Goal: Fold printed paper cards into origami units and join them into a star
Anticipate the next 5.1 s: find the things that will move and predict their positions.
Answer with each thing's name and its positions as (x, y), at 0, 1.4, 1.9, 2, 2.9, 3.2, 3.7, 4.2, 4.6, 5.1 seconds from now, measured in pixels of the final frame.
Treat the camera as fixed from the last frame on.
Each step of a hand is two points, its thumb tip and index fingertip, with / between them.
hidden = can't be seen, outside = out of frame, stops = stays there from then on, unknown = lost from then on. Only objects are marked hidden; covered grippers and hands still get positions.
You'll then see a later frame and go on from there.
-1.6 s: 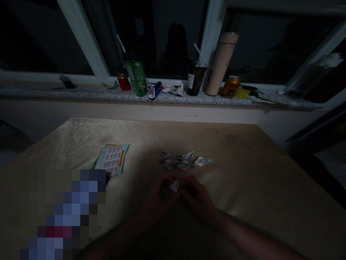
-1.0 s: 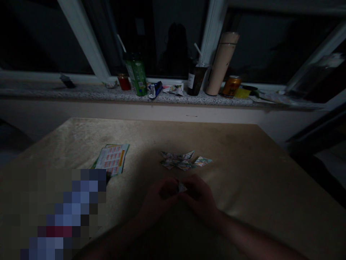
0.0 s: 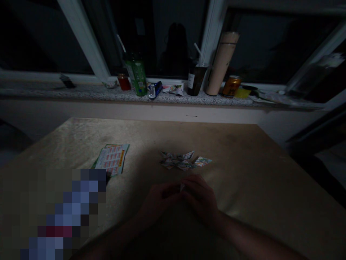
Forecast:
folded printed paper origami unit: (182, 188) (176, 187) (176, 184) (175, 184) (181, 193) (181, 194) (179, 199) (184, 205) (182, 201) (182, 191)
left hand: (182, 196)/(185, 188) (173, 183)/(176, 192) (179, 191)/(178, 194) (179, 189)/(179, 194) (184, 201)/(183, 210) (184, 201)/(180, 206) (185, 202)/(178, 219) (183, 197)/(181, 217) (186, 207)/(182, 217) (185, 198)/(182, 214)
right hand: (184, 192)/(180, 183) (184, 194)/(176, 184) (183, 196)/(173, 186) (183, 196)/(173, 186) (180, 191)/(182, 200) (179, 191)/(181, 202) (179, 191)/(182, 208) (178, 191)/(175, 211) (178, 191)/(181, 208) (180, 189)/(181, 206)

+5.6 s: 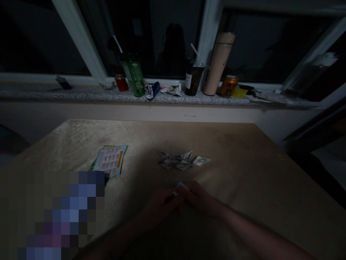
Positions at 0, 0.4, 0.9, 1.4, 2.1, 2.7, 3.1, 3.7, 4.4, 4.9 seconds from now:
folded printed paper origami unit: (181, 190) (183, 191) (179, 188) (178, 193) (179, 198) (179, 198) (179, 198) (179, 197) (180, 193) (180, 191)
left hand: (184, 197)/(180, 213) (176, 190)/(176, 203) (174, 188)/(174, 192) (175, 189)/(178, 199) (176, 190)/(178, 198) (175, 189)/(178, 196) (175, 190)/(178, 195) (173, 190)/(177, 191) (175, 186)/(178, 182) (181, 202)/(177, 187)
right hand: (178, 188)/(180, 206) (179, 188)/(183, 202) (178, 196)/(186, 208) (178, 189)/(179, 201) (178, 189)/(182, 200) (180, 189)/(181, 200) (181, 189)/(181, 199) (181, 188)/(181, 198) (184, 186)/(183, 195) (187, 182)/(185, 190)

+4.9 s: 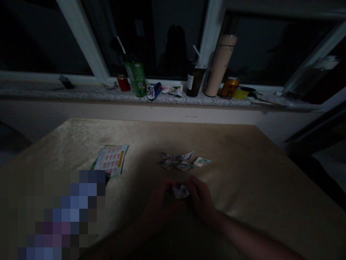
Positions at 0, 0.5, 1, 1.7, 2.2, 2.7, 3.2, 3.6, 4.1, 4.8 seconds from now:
folded printed paper origami unit: (181, 191) (177, 186) (178, 184) (179, 186) (178, 187) (180, 184) (178, 186) (178, 187) (177, 190) (179, 191)
left hand: (182, 202)/(177, 187) (176, 189)/(167, 185) (175, 187)/(163, 175) (175, 187)/(170, 180) (174, 186)/(171, 183) (178, 185)/(178, 186) (175, 188)/(174, 198) (174, 187)/(173, 203) (180, 190)/(181, 201) (174, 187)/(175, 189)
right hand: (188, 182)/(185, 191) (188, 180)/(188, 188) (178, 190)/(177, 184) (178, 190)/(178, 195) (179, 189)/(182, 200) (181, 182)/(181, 191) (179, 188)/(179, 199) (181, 185)/(183, 200) (179, 188)/(180, 205) (181, 185)/(180, 191)

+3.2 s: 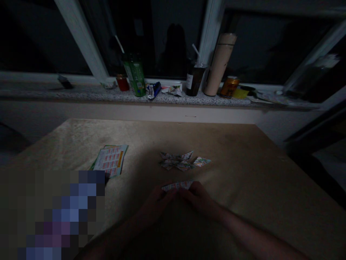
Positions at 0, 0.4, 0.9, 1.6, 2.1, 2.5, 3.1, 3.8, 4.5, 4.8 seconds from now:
folded printed paper origami unit: (177, 186) (178, 187) (177, 190) (178, 191) (178, 194) (179, 193) (182, 192) (180, 189) (178, 180) (176, 181)
left hand: (175, 188)/(173, 198) (174, 187)/(173, 203) (180, 190)/(181, 201) (173, 187)/(175, 189) (172, 188)/(175, 193) (171, 192)/(173, 192) (172, 186)/(175, 194) (176, 186)/(174, 201) (167, 177)/(177, 173) (162, 177)/(177, 185)
right hand: (178, 188)/(179, 200) (181, 185)/(183, 201) (179, 188)/(180, 205) (181, 185)/(179, 191) (180, 189)/(177, 192) (177, 191)/(175, 198) (177, 196)/(175, 202) (188, 181)/(187, 195) (192, 174)/(184, 176) (191, 176)/(182, 175)

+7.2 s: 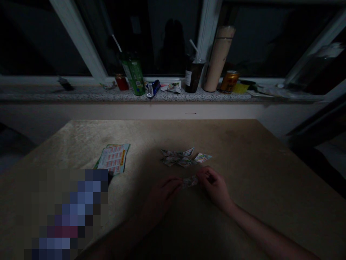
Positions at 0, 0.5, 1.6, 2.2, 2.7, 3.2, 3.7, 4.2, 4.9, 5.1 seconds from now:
folded printed paper origami unit: (189, 182) (203, 173) (202, 160) stops
left hand: (178, 187)/(184, 184) (195, 177)/(200, 177) (194, 163)/(198, 164) (192, 168)/(196, 161) (171, 196)/(177, 180) (162, 210)/(165, 188) (147, 207)/(146, 188) (140, 210)/(138, 189) (135, 208)/(131, 189) (133, 206)/(131, 189)
right hand: (197, 173)/(198, 178) (214, 172)/(212, 175) (212, 160)/(210, 163) (215, 159)/(212, 157) (194, 191)/(187, 181) (176, 206)/(164, 192) (154, 199)/(144, 188) (135, 184)/(134, 185) (127, 179)/(118, 173) (130, 179)/(123, 176)

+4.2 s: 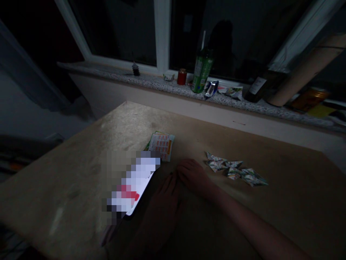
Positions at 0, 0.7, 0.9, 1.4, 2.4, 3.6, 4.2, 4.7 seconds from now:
printed paper card with teal border: (161, 147) (161, 147) (163, 148) (177, 166) (213, 200) (230, 196) (234, 196) (229, 194)
left hand: (181, 199)/(181, 179) (176, 195)/(175, 176) (176, 192)/(175, 177) (187, 201)/(198, 187) (205, 226)/(217, 203) (208, 208)/(216, 180) (223, 238)/(239, 210) (222, 240)/(237, 209)
right hand: (178, 173)/(176, 173) (169, 166)/(163, 157) (172, 166)/(166, 162) (190, 187)/(182, 180) (227, 235)/(216, 213) (245, 209)/(234, 201) (247, 202)/(240, 206) (241, 202)/(239, 185)

